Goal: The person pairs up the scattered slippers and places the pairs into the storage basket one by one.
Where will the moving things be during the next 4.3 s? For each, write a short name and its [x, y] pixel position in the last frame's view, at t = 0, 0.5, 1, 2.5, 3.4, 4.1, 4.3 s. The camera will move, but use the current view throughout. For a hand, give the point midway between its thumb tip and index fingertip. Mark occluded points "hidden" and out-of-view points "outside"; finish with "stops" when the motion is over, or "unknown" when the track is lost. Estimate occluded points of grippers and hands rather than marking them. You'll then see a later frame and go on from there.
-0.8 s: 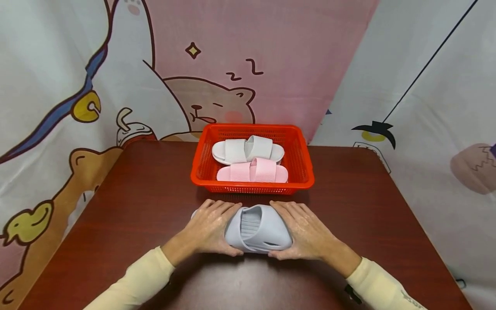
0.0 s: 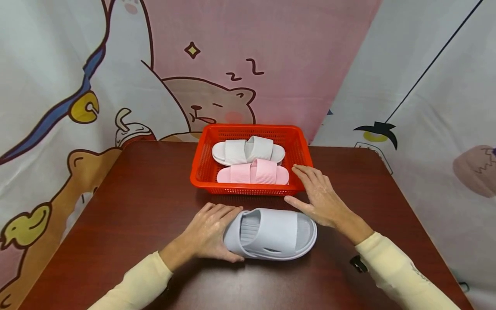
nested pair of gray slippers: [257, 233] [254, 234] [252, 231] [254, 214] [255, 202] [252, 189] [251, 189]
left hand: [248, 233] [246, 233] [244, 231] [245, 215] [247, 203] [245, 192] [244, 191]
right hand: [295, 184] [304, 174] [308, 173] [308, 175] stops

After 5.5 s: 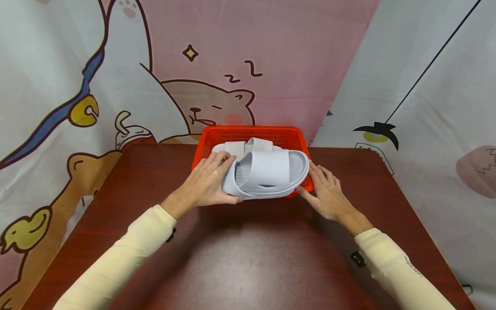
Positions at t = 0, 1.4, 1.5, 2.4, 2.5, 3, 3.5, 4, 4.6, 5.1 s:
nested pair of gray slippers: [251, 175] [254, 162] [254, 162] [253, 151] [253, 151] [253, 147] [253, 146] [253, 144] stops
left hand: [245, 178] [248, 165] [248, 165] [247, 155] [247, 154] [248, 150] [248, 147] [249, 148] [248, 146] [242, 150]

